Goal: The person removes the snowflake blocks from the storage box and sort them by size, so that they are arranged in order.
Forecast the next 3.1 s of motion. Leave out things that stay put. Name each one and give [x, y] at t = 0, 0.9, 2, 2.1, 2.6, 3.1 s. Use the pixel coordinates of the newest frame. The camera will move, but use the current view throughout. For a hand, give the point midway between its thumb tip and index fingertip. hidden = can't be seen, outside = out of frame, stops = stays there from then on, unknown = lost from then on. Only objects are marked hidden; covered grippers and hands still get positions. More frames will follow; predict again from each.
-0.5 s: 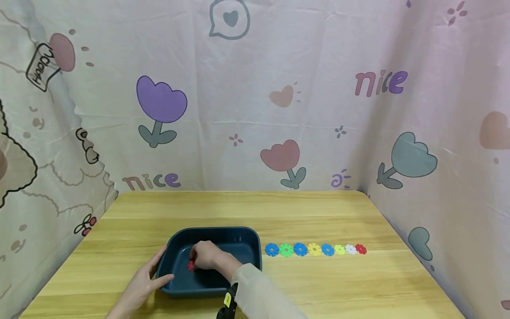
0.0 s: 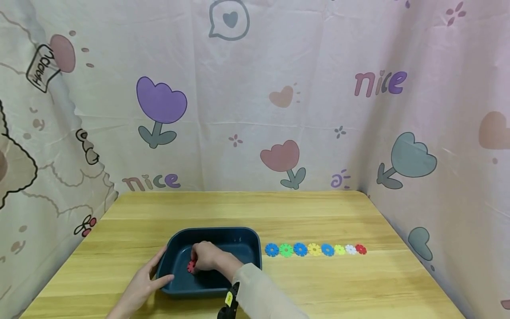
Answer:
red snowflake block: [191, 267] [214, 252] [298, 237] [308, 237] [349, 240] [372, 245]
right hand: [185, 270] [210, 252] [296, 237] [306, 238] [348, 243] [372, 248]

